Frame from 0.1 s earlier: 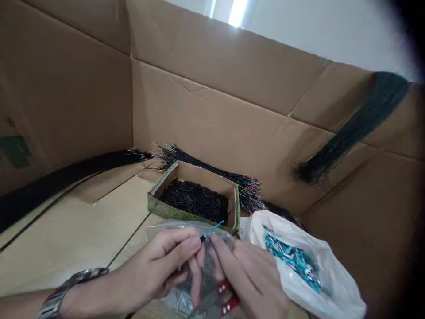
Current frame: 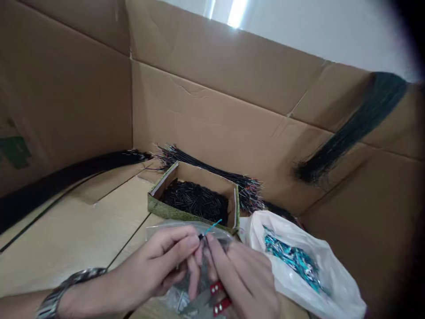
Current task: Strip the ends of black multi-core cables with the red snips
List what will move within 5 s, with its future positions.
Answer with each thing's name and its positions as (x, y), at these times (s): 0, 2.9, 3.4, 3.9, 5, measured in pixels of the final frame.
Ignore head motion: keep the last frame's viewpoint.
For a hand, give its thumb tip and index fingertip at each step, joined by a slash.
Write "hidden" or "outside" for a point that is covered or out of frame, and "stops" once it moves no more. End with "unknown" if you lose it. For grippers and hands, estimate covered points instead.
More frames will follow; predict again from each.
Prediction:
red thread snips: (212, 300) hidden hidden (340, 267) (316, 268)
black multi-core cable with exposed wires: (200, 237) (209, 258) (211, 261) (209, 257) (201, 256)
left hand: (204, 233)/(196, 264) (212, 262)/(204, 291) (211, 264)/(199, 297) (213, 260)/(200, 297) (201, 279)/(208, 293)

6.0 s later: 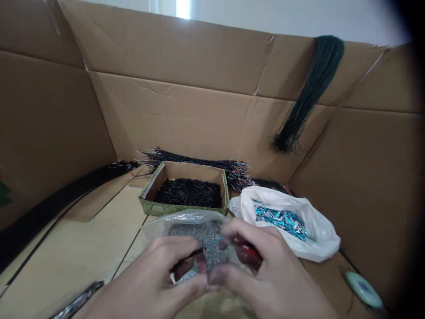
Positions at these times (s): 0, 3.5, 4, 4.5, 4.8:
red thread snips: (242, 250) (254, 288) (244, 275) (241, 279) (264, 244)
black multi-core cable with exposed wires: (194, 253) hidden (213, 268) (214, 266) (216, 263)
right hand: (202, 262)/(218, 258) (252, 301)/(242, 264) (252, 266)/(247, 276) (251, 284)/(247, 285) (261, 251)/(251, 248)

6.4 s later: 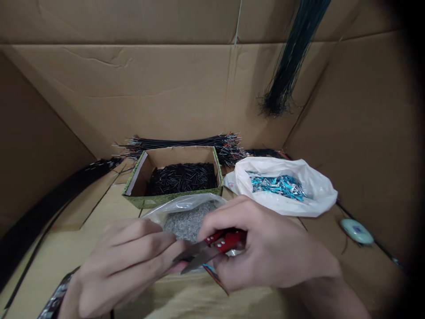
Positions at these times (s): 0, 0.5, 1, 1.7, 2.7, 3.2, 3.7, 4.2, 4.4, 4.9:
red thread snips: (212, 247) (210, 230) (220, 206) (228, 205) (243, 219) (236, 211) (223, 248) (235, 203) (230, 204) (211, 236)
black multi-core cable with exposed wires: (197, 264) (186, 267) (180, 240) (179, 204) (185, 234) (184, 222) (182, 239) (177, 219) (180, 224) (175, 217)
left hand: (174, 257)/(184, 254) (169, 264)/(181, 250) (163, 241)/(174, 233) (168, 211)/(178, 204) (184, 246)/(186, 250) (174, 235)/(185, 226) (176, 236)/(189, 253) (180, 229)/(187, 231) (177, 233)/(186, 223) (175, 214)/(178, 237)
right hand: (213, 268)/(207, 267) (200, 268)/(200, 264) (196, 239)/(197, 232) (203, 208)/(199, 217) (201, 212)/(215, 231) (197, 209)/(215, 229) (220, 227)/(203, 245) (205, 203)/(213, 212) (199, 204)/(221, 222) (219, 216)/(202, 228)

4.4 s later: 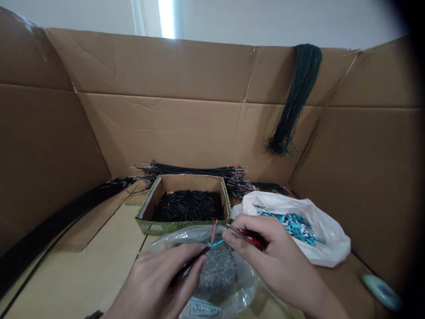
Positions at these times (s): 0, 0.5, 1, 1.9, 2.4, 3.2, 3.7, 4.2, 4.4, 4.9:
red thread snips: (250, 237) (232, 268) (241, 251) (244, 265) (239, 264) (238, 263) (236, 264) (240, 267) (251, 233) (251, 271)
black multi-core cable with exposed wires: (204, 252) (199, 245) (201, 253) (207, 269) (203, 262) (202, 262) (202, 263) (208, 270) (207, 264) (205, 277)
left hand: (198, 261)/(209, 251) (199, 240)/(198, 266) unknown
right hand: (222, 233)/(241, 255) (238, 248)/(223, 258) (235, 257)/(217, 229) (237, 275)/(216, 257) (233, 272)/(215, 256) (226, 272)/(217, 266) (226, 272)/(215, 267) (229, 270)/(231, 282) (234, 244)/(226, 234) (222, 292)/(219, 279)

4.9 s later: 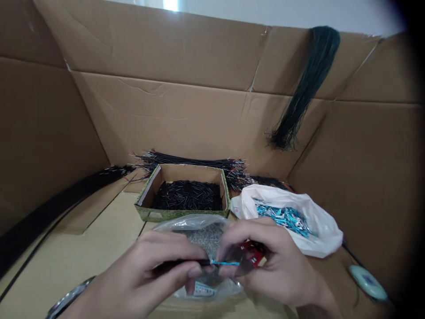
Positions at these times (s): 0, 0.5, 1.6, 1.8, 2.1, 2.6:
red thread snips: (250, 258) (257, 259) (256, 265) (263, 284) (262, 293) (254, 278)
black multi-core cable with exposed wires: (204, 262) (202, 265) (200, 283) (201, 311) (203, 274) (184, 234)
left hand: (198, 265)/(203, 287) (202, 270)/(208, 282) (206, 290)/(196, 301) outside (202, 283)/(194, 293) (189, 240)/(193, 245)
right hand: (220, 277)/(218, 265) (209, 263)/(214, 268) (199, 292)/(211, 283) outside/(217, 307) (212, 265)/(211, 278) (224, 248)/(206, 230)

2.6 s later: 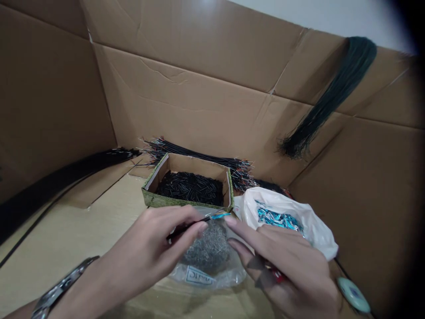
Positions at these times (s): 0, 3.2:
left hand: (203, 227)/(206, 233) (103, 176)/(106, 182)
right hand: (237, 241)/(225, 220) (203, 141)/(206, 140)

